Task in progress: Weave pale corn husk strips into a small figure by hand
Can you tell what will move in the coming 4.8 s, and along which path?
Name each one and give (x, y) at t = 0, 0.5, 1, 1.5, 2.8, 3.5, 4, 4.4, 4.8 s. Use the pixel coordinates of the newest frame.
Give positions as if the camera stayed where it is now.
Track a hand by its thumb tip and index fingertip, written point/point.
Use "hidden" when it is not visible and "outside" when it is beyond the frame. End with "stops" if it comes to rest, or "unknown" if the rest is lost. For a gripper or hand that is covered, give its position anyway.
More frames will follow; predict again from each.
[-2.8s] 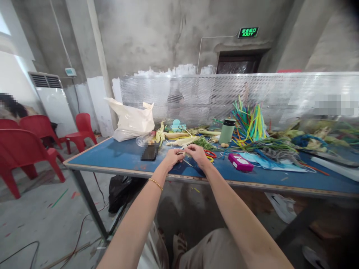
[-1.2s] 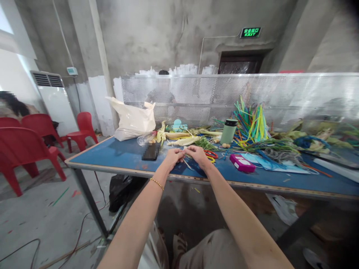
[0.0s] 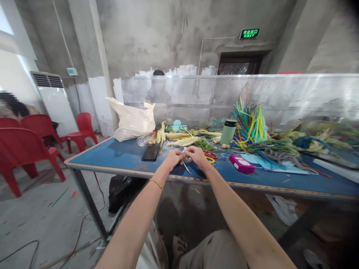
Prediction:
left hand: (188, 157)/(184, 159) (187, 155)/(186, 158) (184, 153)/(183, 152) (185, 153)/(182, 154) (183, 149)/(181, 154) (185, 152)/(182, 155) (185, 152)/(182, 156) (186, 152)/(183, 155) (183, 149)/(181, 154)

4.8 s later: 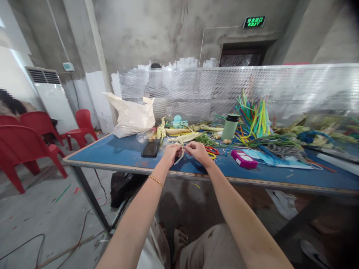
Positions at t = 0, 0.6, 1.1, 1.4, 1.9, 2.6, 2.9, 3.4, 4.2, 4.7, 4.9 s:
left hand: (184, 145)/(182, 150) (186, 146)/(182, 151) (185, 150)/(183, 151) (186, 149)/(182, 151) (187, 150)/(184, 153) (185, 149)/(183, 152) (187, 152)/(184, 155) (189, 150)/(187, 150) (185, 151)/(186, 151) (188, 151)/(187, 154) (189, 151)/(188, 151)

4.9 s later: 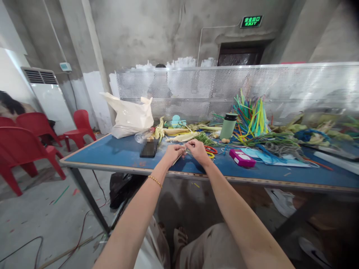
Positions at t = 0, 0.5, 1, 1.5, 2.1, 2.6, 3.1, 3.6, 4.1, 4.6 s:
left hand: (187, 150)/(186, 151) (188, 149)/(185, 150) (188, 151)/(185, 153) (185, 147)/(184, 149) (175, 145)/(177, 146) (183, 144)/(183, 146) (186, 148)/(184, 151) (189, 147)/(183, 153) (189, 150)/(184, 155) (188, 151)/(184, 153)
right hand: (186, 145)/(187, 147) (186, 144)/(186, 146) (185, 146)/(185, 148) (185, 143)/(187, 149) (191, 138)/(195, 143) (181, 145)/(184, 151) (183, 143)/(185, 147) (182, 144)/(186, 148) (182, 146)/(186, 149) (185, 142)/(184, 145)

